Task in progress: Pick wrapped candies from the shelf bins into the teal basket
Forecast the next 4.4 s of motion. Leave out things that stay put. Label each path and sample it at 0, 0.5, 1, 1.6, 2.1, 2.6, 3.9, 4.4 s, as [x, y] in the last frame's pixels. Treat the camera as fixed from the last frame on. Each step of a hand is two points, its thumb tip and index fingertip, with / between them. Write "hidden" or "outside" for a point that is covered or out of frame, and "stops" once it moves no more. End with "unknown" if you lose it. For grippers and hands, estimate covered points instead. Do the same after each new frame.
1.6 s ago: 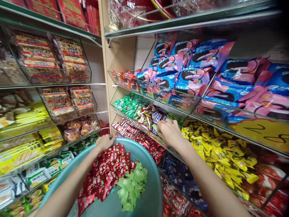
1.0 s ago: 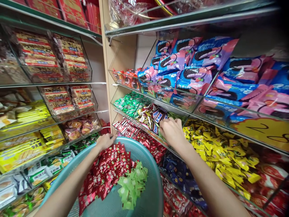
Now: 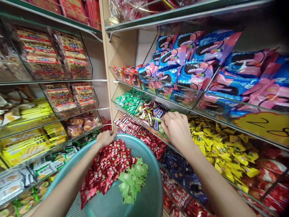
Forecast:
right hand: [164, 120]/[163, 123] [147, 159]/[147, 161] [146, 167]/[144, 168] [161, 136]/[161, 136] [168, 131]/[167, 136] [148, 158]/[146, 161] [136, 166]/[136, 168] [167, 130]/[162, 132]

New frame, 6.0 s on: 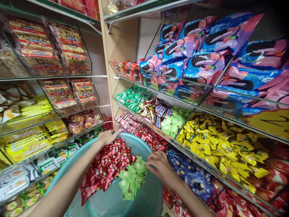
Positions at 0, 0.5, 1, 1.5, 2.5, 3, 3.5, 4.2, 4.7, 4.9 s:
right hand: [147, 166]/[147, 168] [149, 175]/[148, 181] [149, 177]/[147, 182] [147, 178]/[147, 180] [172, 127]/[165, 125] [172, 121]/[170, 126] [138, 161]/[138, 164] [144, 148]/[143, 150] [171, 128]/[173, 130] [173, 128]/[174, 131]

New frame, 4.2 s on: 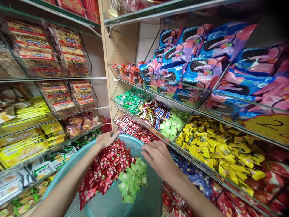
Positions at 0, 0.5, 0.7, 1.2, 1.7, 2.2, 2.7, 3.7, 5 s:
right hand: [144, 151]/[142, 153] [170, 131]/[172, 133] [172, 131]/[174, 134] [173, 126]/[175, 133] [143, 170]/[144, 173] [145, 167]/[145, 169] [153, 146]/[153, 149] [175, 127]/[172, 129] [128, 176]/[129, 177]

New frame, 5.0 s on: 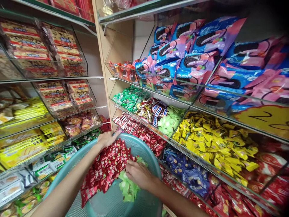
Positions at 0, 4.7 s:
right hand: [128, 173]/[128, 174] [162, 121]/[164, 116]

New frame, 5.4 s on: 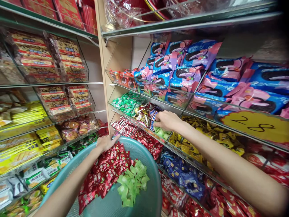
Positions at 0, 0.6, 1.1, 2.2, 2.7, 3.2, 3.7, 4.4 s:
right hand: [154, 125]/[159, 124] [156, 124]/[161, 126] [160, 120]/[162, 123] [141, 159]/[141, 164] [146, 163]/[147, 167] [146, 163]/[146, 165] [168, 127]/[161, 123] [161, 138]/[155, 139]

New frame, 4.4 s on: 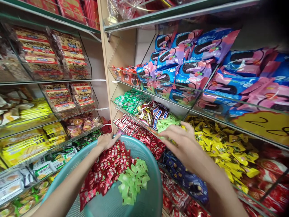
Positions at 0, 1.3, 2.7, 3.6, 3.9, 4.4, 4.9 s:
teal plastic basket: [111, 182] [111, 180] [109, 185] [108, 184] [109, 180] [110, 176] [110, 179]
light green wrapped candy: hidden [160, 122] [132, 167] hidden hidden hidden hidden
right hand: [164, 138]/[158, 139] [162, 128]/[159, 129] [138, 167]/[138, 174] [141, 169]/[138, 173] [142, 162]/[142, 165] [166, 130]/[167, 127] [168, 130]/[168, 133]

